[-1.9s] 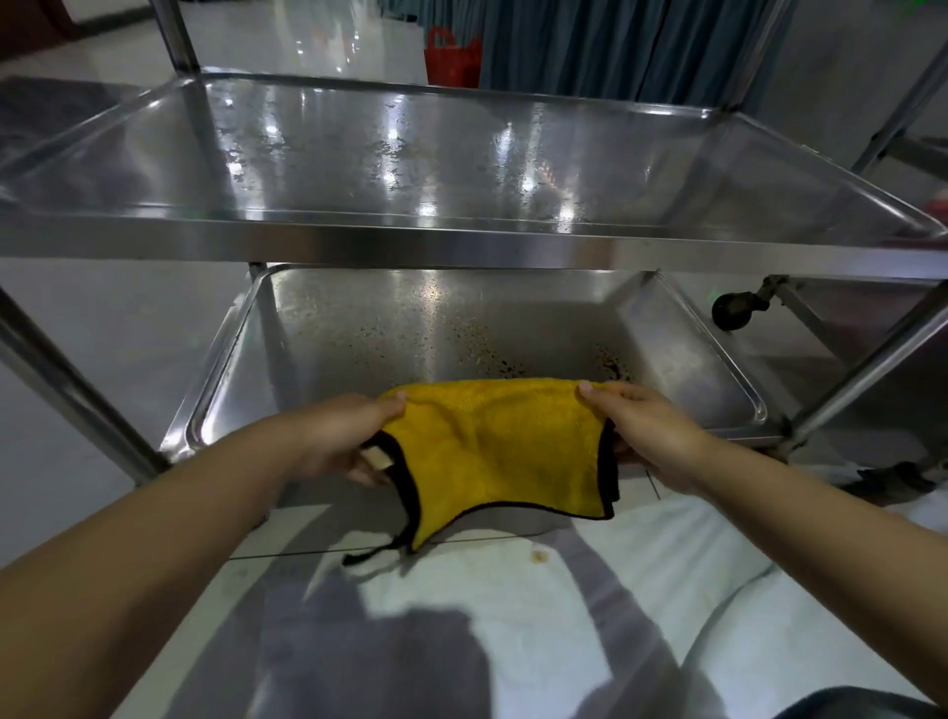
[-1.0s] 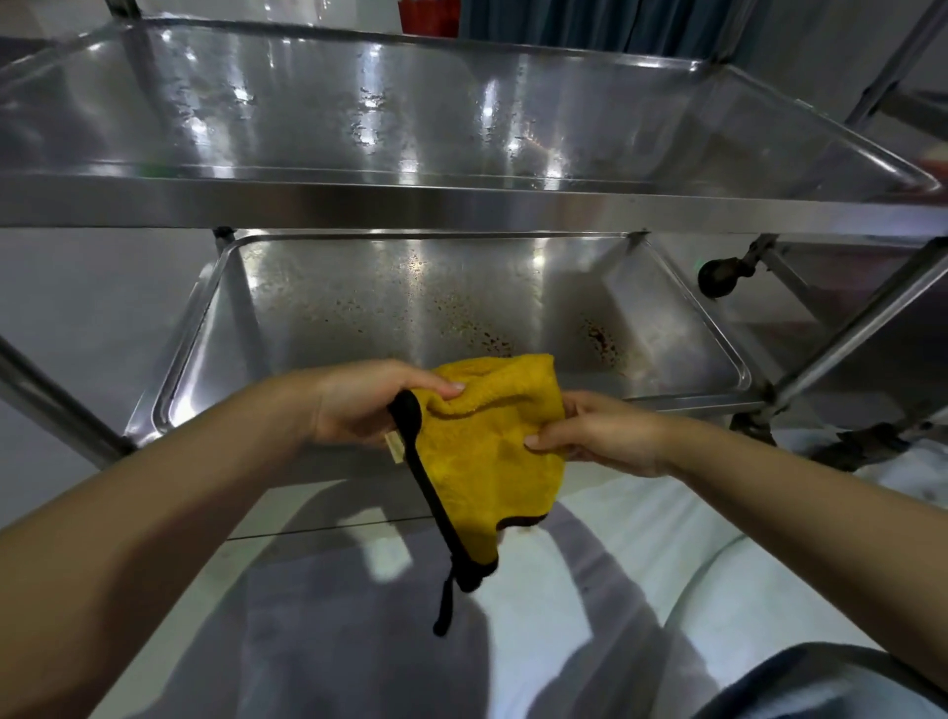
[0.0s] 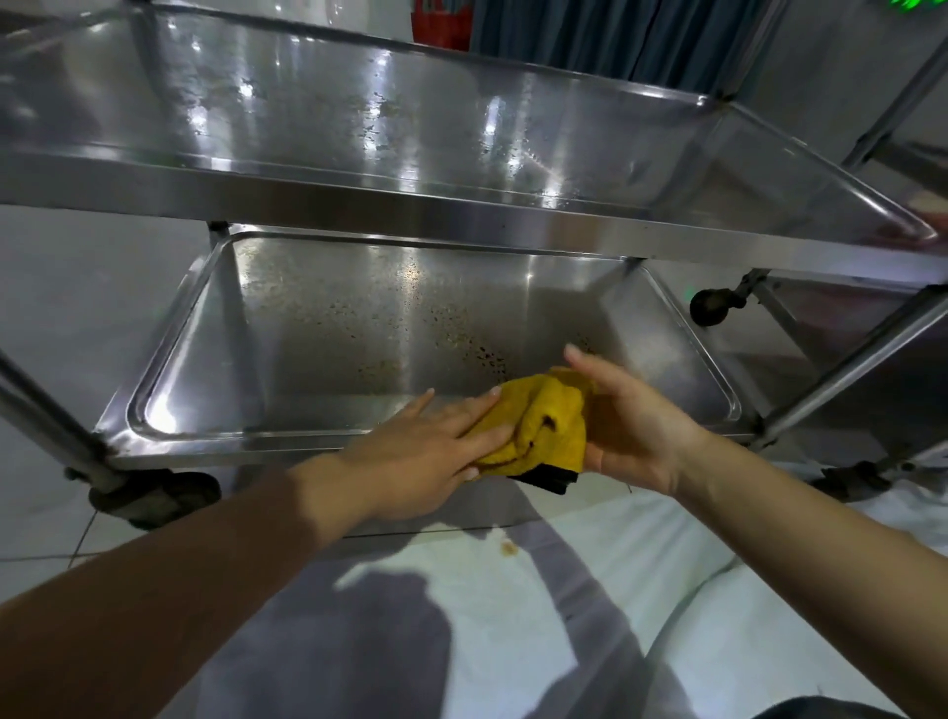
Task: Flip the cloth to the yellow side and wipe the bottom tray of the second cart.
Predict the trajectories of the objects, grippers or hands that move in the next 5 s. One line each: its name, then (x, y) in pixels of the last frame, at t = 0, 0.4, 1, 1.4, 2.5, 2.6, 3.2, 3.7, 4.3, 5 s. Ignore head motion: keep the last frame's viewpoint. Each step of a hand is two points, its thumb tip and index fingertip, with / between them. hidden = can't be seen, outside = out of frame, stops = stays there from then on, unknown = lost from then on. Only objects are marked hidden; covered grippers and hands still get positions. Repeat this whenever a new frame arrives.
yellow cloth with black trim: (533, 427) (615, 391) (518, 403) (381, 384) (399, 371) (395, 370) (327, 372) (434, 372) (534, 359) (650, 365)
left hand: (480, 464)/(516, 416) (393, 430)/(393, 376) (307, 403)/(272, 370) (294, 417)/(259, 400) (214, 403)/(195, 382) (214, 398)/(191, 372) (197, 384)/(192, 379) (337, 382)/(321, 364) (418, 407)/(398, 381) (423, 404)/(400, 374)
right hand: (556, 368)/(513, 392) (629, 379)/(628, 343) (479, 398)/(510, 371) (348, 410)/(351, 360) (372, 376)/(391, 343) (360, 370)/(385, 341) (314, 378)/(307, 344) (406, 381)/(413, 349) (496, 372)/(517, 339) (620, 377)/(641, 352)

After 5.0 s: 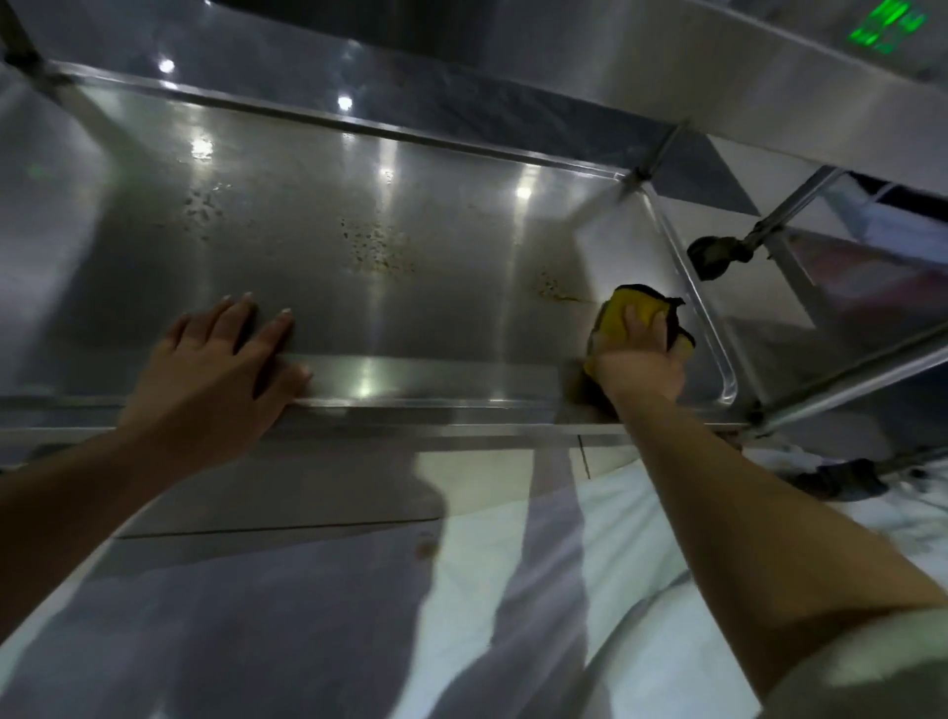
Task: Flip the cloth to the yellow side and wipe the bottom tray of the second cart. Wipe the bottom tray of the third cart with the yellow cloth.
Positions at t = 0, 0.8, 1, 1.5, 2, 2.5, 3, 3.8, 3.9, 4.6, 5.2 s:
yellow cloth with black trim: (637, 329) (683, 332) (608, 330) (667, 343) (535, 308) (305, 300) hidden hidden hidden hidden hidden
left hand: (303, 368)/(281, 318) (311, 365)/(279, 318) (309, 369)/(278, 321) (307, 373)/(276, 325) (306, 374)/(277, 334) (262, 358)/(251, 322) unknown
right hand: (596, 342)/(627, 310) (645, 340)/(672, 311) (563, 342)/(595, 305) (648, 370)/(663, 328) (480, 324)/(526, 283) (292, 360)/(288, 298) unknown

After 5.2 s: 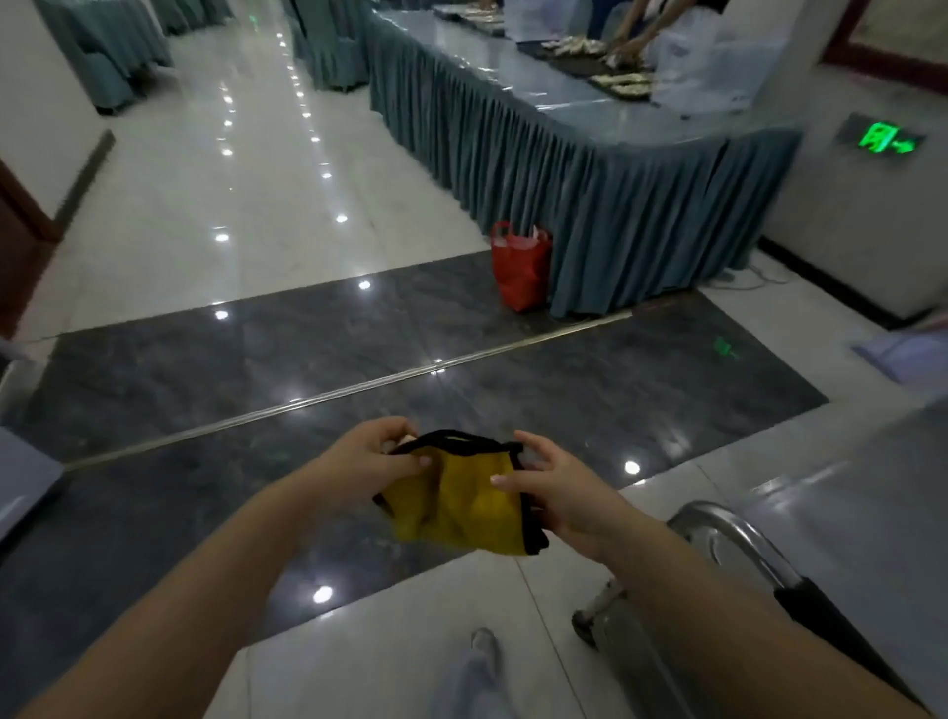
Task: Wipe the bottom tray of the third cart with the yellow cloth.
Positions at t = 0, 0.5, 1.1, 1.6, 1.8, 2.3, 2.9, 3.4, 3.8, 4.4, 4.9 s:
yellow cloth with black trim: (462, 495) (564, 332) (700, 277) (813, 273) (859, 277) (852, 322) (742, 518) (751, 564) (804, 554) (838, 581) (835, 647)
left hand: (432, 468)/(421, 456) (556, 316)/(554, 314) (718, 256)/(709, 269) (837, 261)/(827, 267) (881, 272)/(879, 277) (890, 317)/(888, 321) (786, 478)/(798, 488) (781, 523)/(811, 527) (781, 522)/(811, 528) (779, 516)/(810, 529) (778, 515)/(806, 530)
right hand: (492, 484)/(505, 436) (594, 322)/(599, 316) (720, 264)/(726, 268) (845, 261)/(849, 280) (900, 268)/(878, 272) (856, 333)/(856, 336) (737, 511)/(746, 526) (747, 551)/(762, 574) (800, 540)/(823, 554) (828, 564)/(856, 580) (829, 633)/(854, 656)

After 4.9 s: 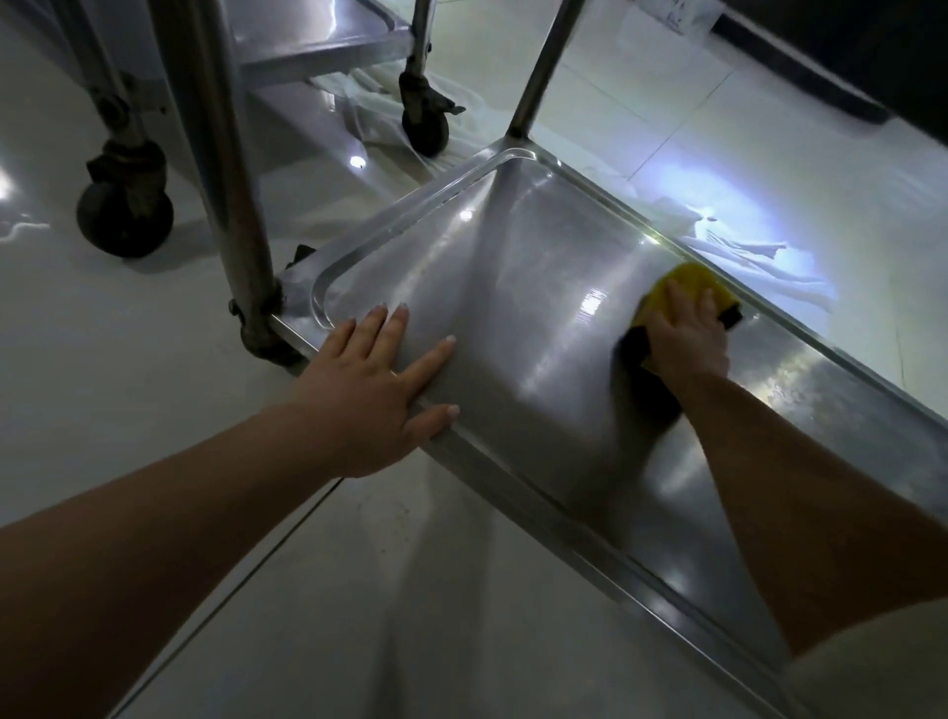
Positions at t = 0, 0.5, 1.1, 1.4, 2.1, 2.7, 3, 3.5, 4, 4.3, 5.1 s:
yellow cloth with black trim: (680, 314) (629, 452) (661, 355) (802, 452) (784, 469) (848, 541) (811, 606) (911, 589) (924, 527) outside outside
left hand: (456, 404)/(451, 323) (563, 448)/(538, 391) (571, 460)/(569, 387) (569, 460)/(568, 386) (687, 532)/(660, 443) (682, 530)/(659, 444) (675, 527)/(662, 447) (720, 525)/(703, 462) (745, 561)/(716, 490) (743, 560)/(713, 492) (718, 550)/(683, 482)
right hand: (652, 320)/(672, 288) (601, 482)/(608, 412) (625, 369)/(638, 323) (767, 450)/(789, 412) (755, 476)/(771, 431) (800, 546)/(828, 499) (785, 650)/(787, 562) (849, 581)/(888, 545) (872, 507)/(894, 481) outside outside

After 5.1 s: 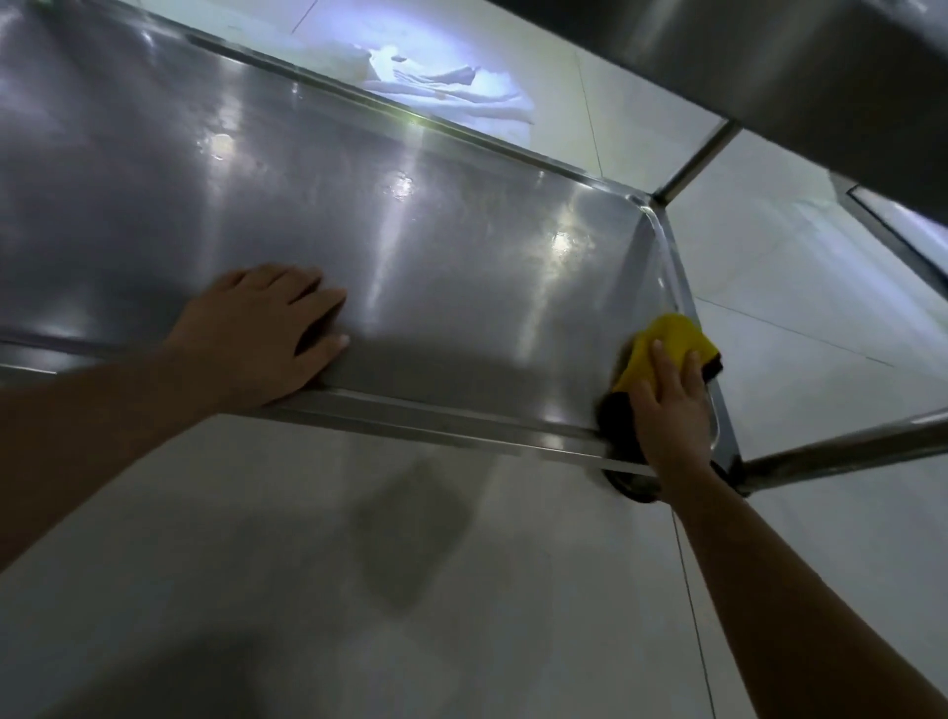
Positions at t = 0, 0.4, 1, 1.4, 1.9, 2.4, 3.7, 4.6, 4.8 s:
yellow cloth with black trim: (664, 371) (528, 263) (592, 229) (399, 153) (399, 155) (30, 92) (629, 373) hidden hidden
left hand: (346, 330)/(333, 293) (284, 309)/(266, 265) (289, 314)/(269, 256) (289, 313)/(266, 267) (78, 261)/(58, 225) (43, 264)/(24, 218) (356, 387)/(339, 345) unknown
right hand: (637, 374)/(655, 340) (477, 271)/(517, 238) (550, 239)/(571, 217) (353, 173)/(376, 140) (347, 154)/(391, 136) (17, 130)/outside (570, 390)/(610, 348) unknown

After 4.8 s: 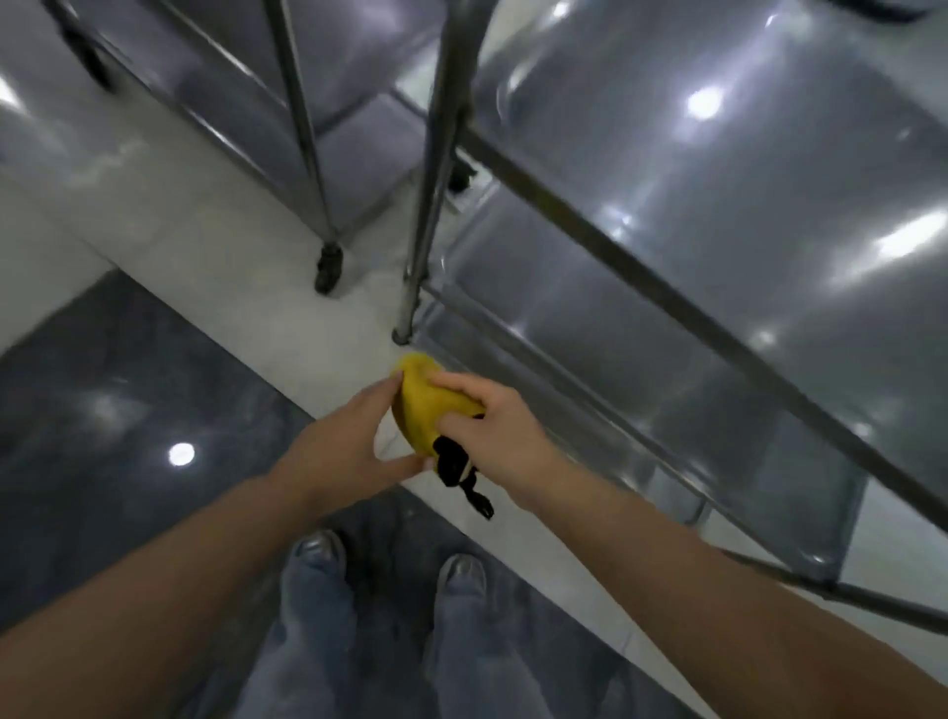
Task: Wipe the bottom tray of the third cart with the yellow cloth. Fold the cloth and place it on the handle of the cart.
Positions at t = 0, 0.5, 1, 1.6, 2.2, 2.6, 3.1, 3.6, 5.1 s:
yellow cloth with black trim: (436, 412) hidden hidden hidden hidden outside outside outside outside

